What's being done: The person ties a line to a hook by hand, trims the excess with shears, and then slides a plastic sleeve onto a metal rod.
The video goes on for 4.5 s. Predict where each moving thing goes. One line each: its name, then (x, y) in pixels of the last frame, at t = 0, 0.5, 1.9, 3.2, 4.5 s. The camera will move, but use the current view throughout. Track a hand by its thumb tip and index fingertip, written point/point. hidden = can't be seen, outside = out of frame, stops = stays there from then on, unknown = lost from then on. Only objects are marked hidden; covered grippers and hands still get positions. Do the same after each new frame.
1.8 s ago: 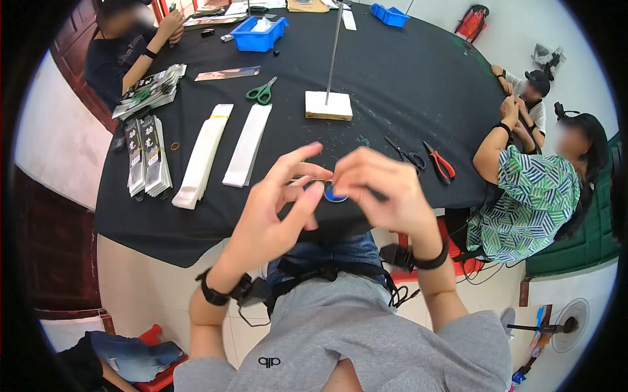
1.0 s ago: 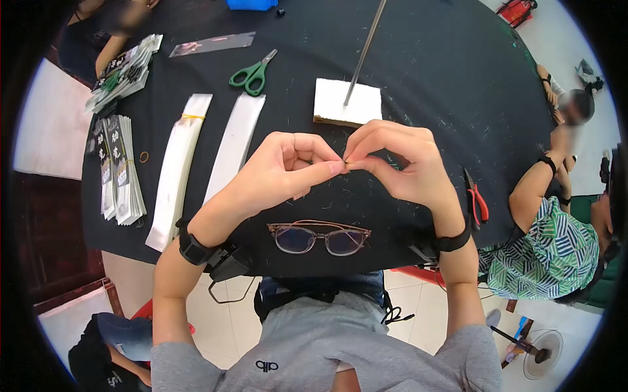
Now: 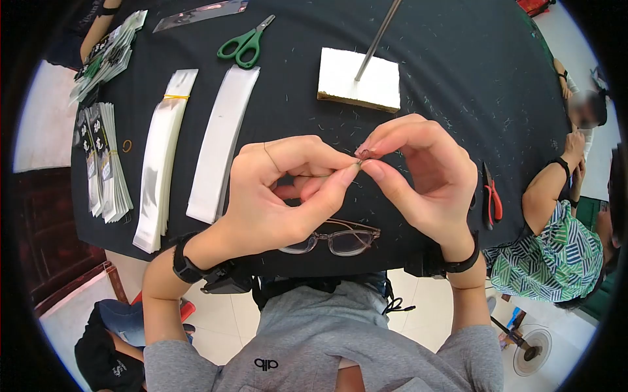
right hand: (365, 172)/(374, 146) (364, 175)/(370, 161) (377, 172)/(376, 149) (360, 173)/(362, 164) (375, 180)/(375, 164)

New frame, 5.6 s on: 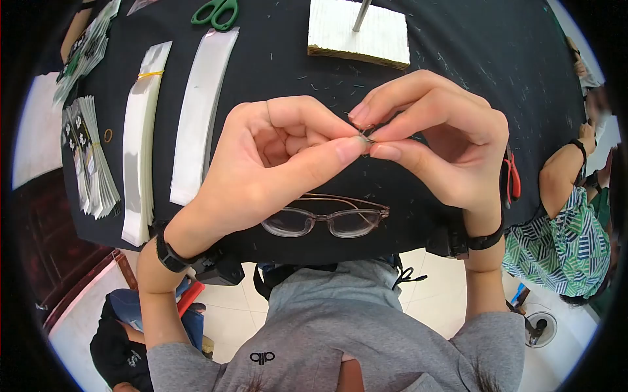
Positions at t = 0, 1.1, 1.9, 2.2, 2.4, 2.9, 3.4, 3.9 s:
small fishing hooks with thin green line: (366, 136) (375, 150) (384, 146) (365, 219) (360, 248) (368, 171) (322, 110) (295, 93)
red-handled needle-nose pliers: (512, 173) (512, 173) (512, 173) (512, 173) (512, 172) (512, 168) (447, 129) (369, 113)
left hand: (346, 151)/(357, 144) (357, 155)/(362, 160) (357, 147)/(361, 144) (349, 237)/(354, 219) (347, 264)/(355, 245) (346, 190)/(353, 179) (308, 125)/(312, 115) (285, 109)/(291, 100)
right hand: (378, 155)/(384, 144) (382, 165)/(393, 148) (411, 161)/(402, 143) (505, 109)/(487, 86) (535, 172)/(539, 169) (507, 184)/(514, 188) (427, 179)/(443, 160) (369, 161)/(388, 147)

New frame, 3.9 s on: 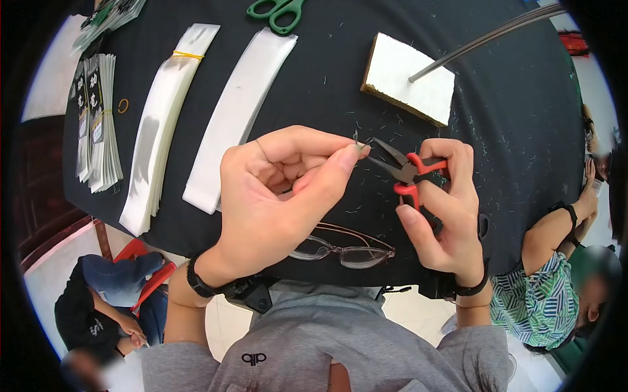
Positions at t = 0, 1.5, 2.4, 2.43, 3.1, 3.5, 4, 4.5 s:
small fishing hooks with thin green line: (359, 143) (343, 142) (365, 155) (366, 156) (385, 204) (368, 166) (366, 168) (363, 170)
red-handled needle-nose pliers: (410, 173) (395, 153) (400, 172) stops
black shears: (483, 224) (483, 224) (490, 213) (493, 211) (562, 188) (410, 175) (403, 174) (402, 176)
left hand: (348, 157)/(352, 146) (331, 155)/(338, 146) (353, 173)/(362, 161) (353, 172)/(362, 161) (362, 225)/(373, 204) (352, 185)/(357, 172) (352, 189)/(364, 169) (353, 188)/(362, 174)
right hand: (398, 214)/(416, 205) (395, 176)/(413, 175) (488, 226)/(496, 219) (488, 223)/(495, 217) (557, 250)/(504, 134) (361, 229)/(409, 165) (384, 206)/(412, 169) (377, 211)/(411, 178)

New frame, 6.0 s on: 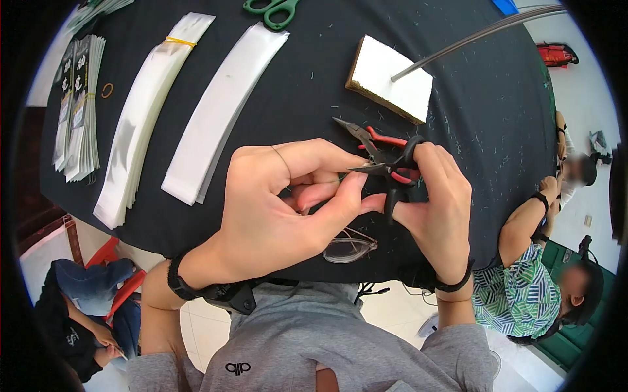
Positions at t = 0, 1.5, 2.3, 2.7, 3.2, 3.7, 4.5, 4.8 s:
small fishing hooks with thin green line: (371, 165) (376, 166) (371, 167) (374, 160) (381, 175) (393, 232) (383, 269) (382, 267)
black shears: (392, 171) (395, 173) (395, 174) (440, 164) (481, 161) (469, 234) (414, 263) (416, 260)
left hand: (348, 182)/(364, 170) (345, 181)/(359, 169) (348, 181)/(362, 169) (348, 177)/(360, 168) (365, 181)/(373, 183) (375, 249)/(382, 238) (364, 281)/(378, 267) (365, 279)/(382, 268)
right hand: (365, 205)/(404, 164) (364, 206)/(407, 162) (368, 202)/(408, 173) (392, 178)/(436, 173) (482, 175)/(494, 170) (404, 250)/(461, 181) (394, 258)/(427, 236) (387, 257)/(428, 237)

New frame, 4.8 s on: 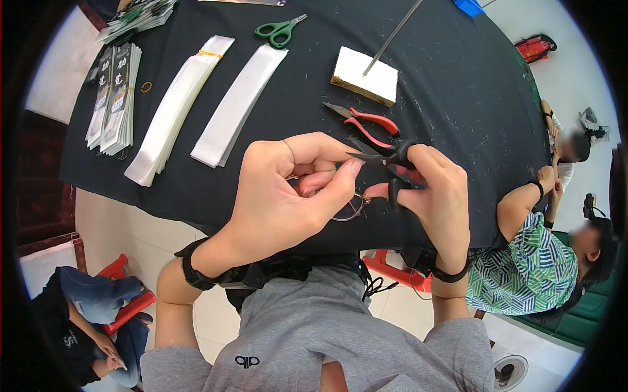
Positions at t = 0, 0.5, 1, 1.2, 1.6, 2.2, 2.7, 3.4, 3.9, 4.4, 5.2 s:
small fishing hooks with thin green line: (360, 157) (377, 141) (400, 153) (400, 176) (391, 223) (386, 216) (390, 207) hidden outside hidden hidden
black shears: (390, 162) (443, 136) (435, 139) (441, 139) stops
left hand: (349, 169)/(360, 159) (362, 150)/(369, 145) (386, 158)/(387, 160) (387, 180)/(386, 181) (374, 229)/(380, 222) (371, 210)/(369, 222) (376, 207)/(378, 200) outside outside outside/(365, 8) outside/(354, 9)
right hand: (376, 193)/(405, 165) (428, 141)/(452, 150) (444, 153)/(451, 145) (436, 142)/(437, 132) (394, 236)/(405, 225) (396, 227)/(405, 222) (401, 210)/(403, 202) unknown

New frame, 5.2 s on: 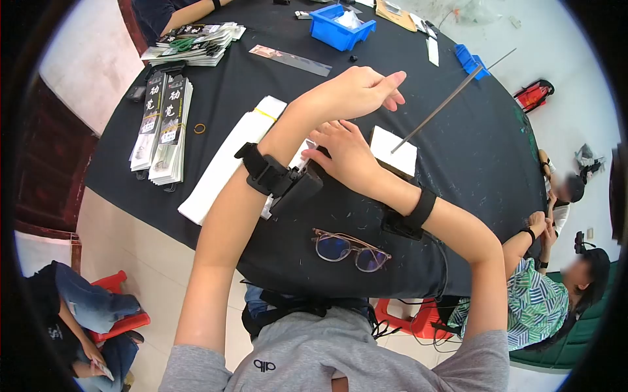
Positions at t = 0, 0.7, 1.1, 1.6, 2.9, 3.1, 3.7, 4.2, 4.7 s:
clear plastic sleeve: hidden (355, 143) (436, 143) (535, 88) (513, 54) (501, 47) (449, 85) (448, 101) (455, 99)
left hand: (405, 78)/(395, 102) (404, 80)/(396, 103) (405, 78)/(396, 101) (413, 88)/(403, 110) (411, 88)/(410, 116) (411, 86)/(411, 116) (385, 90)/(387, 99) (482, 72)/(474, 66) (483, 65)/(476, 61)
right hand: (306, 153)/(310, 130) (375, 150)/(369, 125) (441, 141)/(438, 131) (518, 73)/(506, 74) (513, 58)/(499, 54) (502, 62)/(488, 59) (426, 124)/(421, 124) (416, 133)/(415, 139) (430, 128)/(427, 114)

